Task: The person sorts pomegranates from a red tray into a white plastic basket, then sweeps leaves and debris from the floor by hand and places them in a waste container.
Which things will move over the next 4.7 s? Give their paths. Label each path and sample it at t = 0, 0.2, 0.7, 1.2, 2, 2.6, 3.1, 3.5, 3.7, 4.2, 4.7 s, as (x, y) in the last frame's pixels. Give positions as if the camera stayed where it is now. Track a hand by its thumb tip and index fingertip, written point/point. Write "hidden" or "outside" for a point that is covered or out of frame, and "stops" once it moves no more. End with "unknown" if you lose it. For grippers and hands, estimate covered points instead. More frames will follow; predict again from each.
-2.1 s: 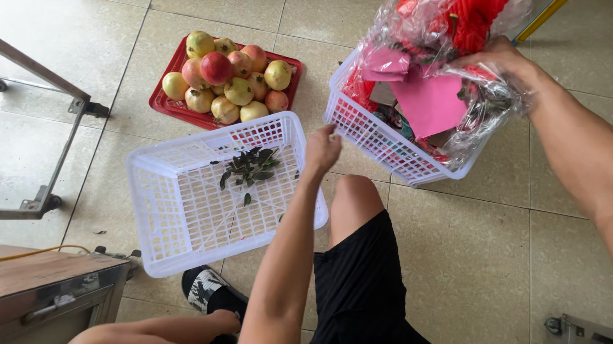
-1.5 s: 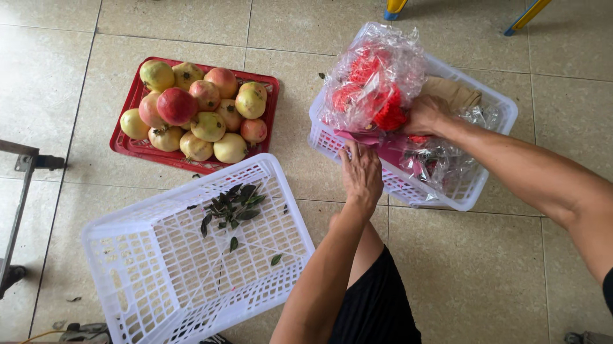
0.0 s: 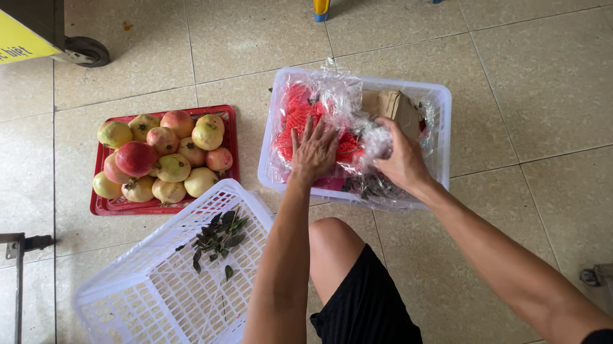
empty white plastic basket: (182, 277) (182, 277) (182, 277) (182, 277) (205, 275) (115, 164) (223, 82) (441, 25) outside outside outside
bundle of clear plastic wrap and red foam nets: (321, 124) (316, 116) (318, 112) (341, 138) stops
clump of green leaves: (219, 236) (219, 236) (219, 236) (219, 236) (219, 236) (193, 145) (274, 66) (413, 37) (448, 49) (479, 86) (551, 242)
left hand: (338, 136)/(337, 124) (331, 134)/(333, 122) (330, 124)/(332, 118) (189, 186)/(188, 171) outside (27, 249)/outside (7, 60)/outside (366, 62)/outside (374, 55)/outside (347, 36)/outside outside
right hand: (368, 162)/(378, 122) (349, 142)/(349, 116) (346, 135)/(339, 120) (360, 132)/(342, 96) (251, 220)/(246, 191) (302, 188)/(302, 160) (357, 172)/(372, 144) (473, 108)/(482, 90) (481, 90)/(480, 71) (507, 52)/(507, 43) (516, 48)/(538, 36)

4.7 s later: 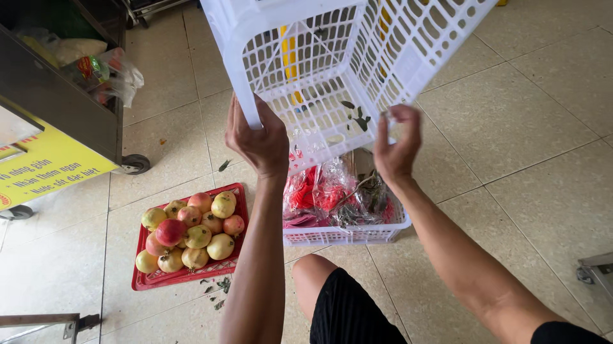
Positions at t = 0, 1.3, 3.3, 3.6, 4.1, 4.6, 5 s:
empty white plastic basket: (330, 72) (338, 96) hidden (120, 327) outside stops
left hand: (251, 97)/(247, 83) (266, 136)/(254, 107) (146, 330)/(141, 334) outside outside outside (165, 257)/(137, 243)
right hand: (382, 116)/(391, 108) (318, 72)/(322, 69) unknown

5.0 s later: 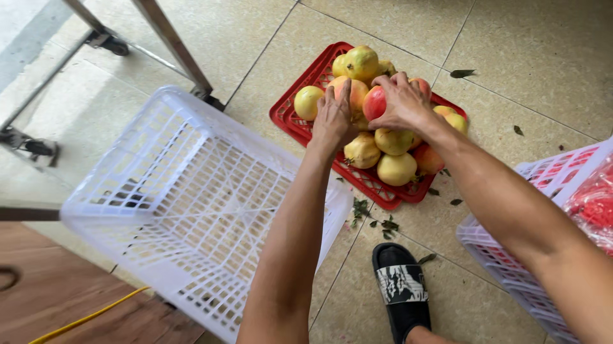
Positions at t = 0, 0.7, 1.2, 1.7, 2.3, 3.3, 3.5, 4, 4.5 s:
red and yellow pomegranate: (379, 103) (267, 83) (188, 179) (270, 220) stops
peach and green pomegranate: (347, 96) (185, 119) (171, 199) (227, 198) stops
yellow-green pomegranate: (394, 139) (394, 139) (394, 139) (394, 139) (398, 133) (261, 136) (345, 111) (284, 123) (147, 205)
pink blushed pomegranate: (405, 102) (405, 102) (405, 102) (405, 102) (405, 102) (397, 98) (401, 94) (333, 82) (186, 150)
yellow pomegranate with slight blush: (454, 125) (454, 125) (454, 125) (454, 125) (445, 128) (402, 119) (403, 117) (364, 129) (186, 186)
left hand: (355, 129)/(345, 81) (223, 129)/(159, 111) (178, 209)/(161, 190) (273, 119)/(252, 95) (416, 154)/(388, 114) (274, 138)/(246, 129) (338, 115)/(330, 109) (278, 137)/(275, 127) (137, 197)/(155, 211)
right hand: (371, 129)/(377, 80) (265, 104)/(258, 59) (191, 200)/(187, 158) (296, 85)/(297, 67) (428, 142)/(440, 111) (391, 99)/(398, 84) (402, 94)/(405, 79) (347, 99)/(325, 91) (177, 150)/(196, 135)

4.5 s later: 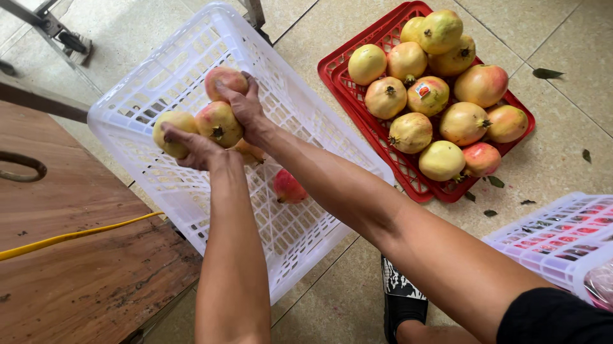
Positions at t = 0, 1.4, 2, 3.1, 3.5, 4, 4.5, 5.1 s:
red and yellow pomegranate: (289, 185) (301, 171) (381, 100) (241, 160) (124, 191) (221, 165) (260, 151) hidden
yellow-green pomegranate: (176, 133) (225, 148) stops
pink blushed pomegranate: (226, 84) (244, 97) stops
yellow pomegranate with slight blush: (219, 123) (244, 122) stops
large yellow pomegranate: (481, 85) (482, 86) (520, 80) (317, 146) (203, 144) (294, 141) (340, 146) hidden
small green-yellow pomegranate: (441, 32) (441, 32) (441, 32) (441, 30) (288, 157) hidden hidden (300, 169)
yellow-pink pomegranate: (464, 123) (464, 123) (464, 123) (464, 123) (464, 123) (464, 123) (458, 121) outside
left hand: (169, 122)/(182, 140) (317, 186)/(290, 159) (353, 100)/(378, 83) (213, 189)/(254, 126) (108, 243)/(145, 155) (191, 200)/(239, 127) (226, 178)/(277, 122) unknown
right hand: (218, 82)/(239, 71) (469, 94)/(508, 65) (539, 77)/(519, 64) (419, 49)/(450, 7) (307, 179)/(282, 138) (358, 103)/(356, 97) (437, 138)/(465, 102) unknown

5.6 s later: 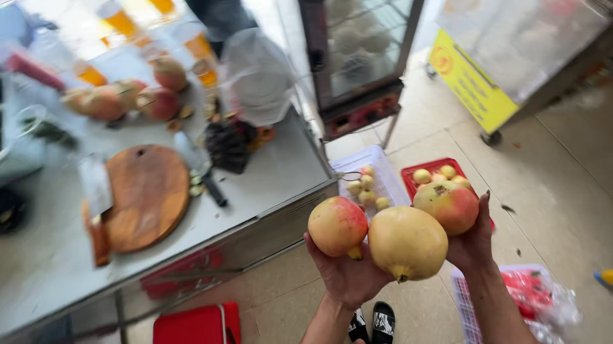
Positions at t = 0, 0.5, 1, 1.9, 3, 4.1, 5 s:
red and yellow pomegranate: (337, 226) outside outside outside outside outside outside
large yellow pomegranate: (408, 243) (173, 263) outside outside outside outside outside
yellow-pink pomegranate: (446, 205) (243, 194) outside outside outside stops
left hand: (305, 237)/(367, 211) outside/(107, 287) outside outside outside outside outside
right hand: (486, 197)/(436, 188) (272, 181)/(248, 184) outside/(16, 123) outside outside outside outside

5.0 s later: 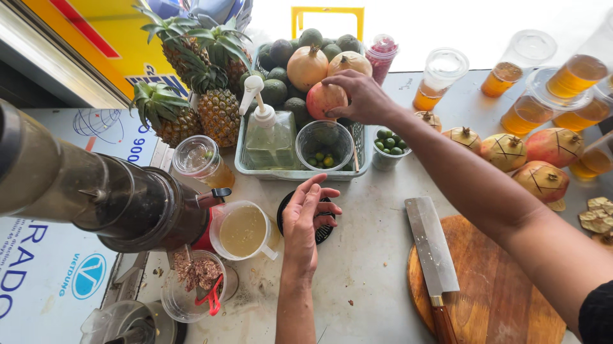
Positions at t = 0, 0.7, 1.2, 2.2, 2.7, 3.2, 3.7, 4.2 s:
red and yellow pomegranate: (327, 100) (412, 119) hidden hidden hidden hidden hidden hidden
left hand: (315, 188)/(326, 176) (594, 284)/(596, 250) outside outside outside outside outside outside
right hand: (330, 116)/(325, 79) (602, 234)/(585, 201) outside outside outside outside outside outside

